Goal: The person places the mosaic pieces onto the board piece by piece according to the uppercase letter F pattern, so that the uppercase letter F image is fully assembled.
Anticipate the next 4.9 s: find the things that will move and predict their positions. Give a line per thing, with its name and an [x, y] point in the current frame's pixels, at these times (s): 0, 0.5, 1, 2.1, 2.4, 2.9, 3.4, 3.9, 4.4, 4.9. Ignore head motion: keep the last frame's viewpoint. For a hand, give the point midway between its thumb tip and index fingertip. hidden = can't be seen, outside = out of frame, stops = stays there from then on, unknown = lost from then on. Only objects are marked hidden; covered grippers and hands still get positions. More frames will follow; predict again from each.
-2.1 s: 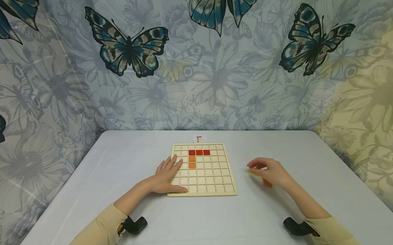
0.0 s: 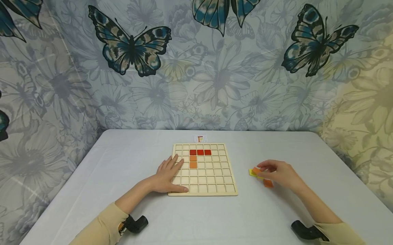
orange square mosaic tile: [257, 170] [242, 170] [229, 171] [203, 173] [198, 172] [194, 172] stops
right hand: [262, 172] [249, 170] [235, 171] [209, 174] [204, 174] [201, 172] [201, 172] [217, 170] [240, 172] [263, 178]

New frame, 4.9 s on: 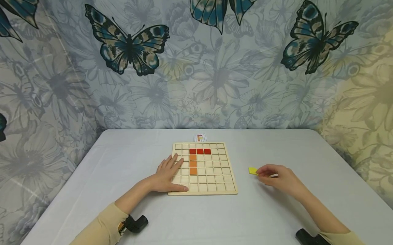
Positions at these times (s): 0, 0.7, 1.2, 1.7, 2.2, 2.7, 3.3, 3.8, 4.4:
orange square mosaic tile: hidden [268, 182] [266, 181] [258, 181] [242, 180] [227, 180] [211, 180] [200, 180] [194, 178]
right hand: [262, 177] [274, 183] [272, 183] [264, 182] [248, 181] [234, 182] [218, 182] [206, 181] [199, 179]

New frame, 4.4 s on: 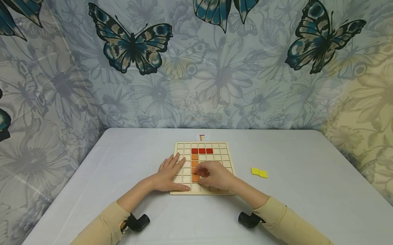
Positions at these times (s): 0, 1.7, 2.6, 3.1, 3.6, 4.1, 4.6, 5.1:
yellow square mosaic tile: [255, 171] [255, 170] [247, 169] [241, 168] [226, 167] [215, 166] [206, 164] [203, 164]
right hand: [201, 179] [259, 172] [254, 170] [246, 168] [233, 168] [221, 168] [212, 166] [209, 165]

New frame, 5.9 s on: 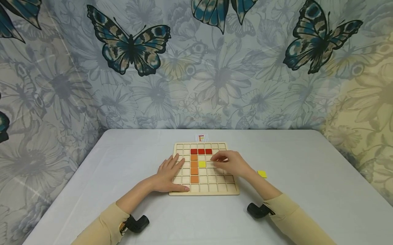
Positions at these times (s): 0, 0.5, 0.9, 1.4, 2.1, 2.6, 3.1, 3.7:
yellow square mosaic tile: [262, 174] [262, 174] [262, 174] [262, 173] [258, 173] [244, 170] [227, 166] [214, 163]
right hand: [218, 163] [240, 166] [254, 170] [265, 175] [263, 174] [249, 170] [234, 167] [219, 165]

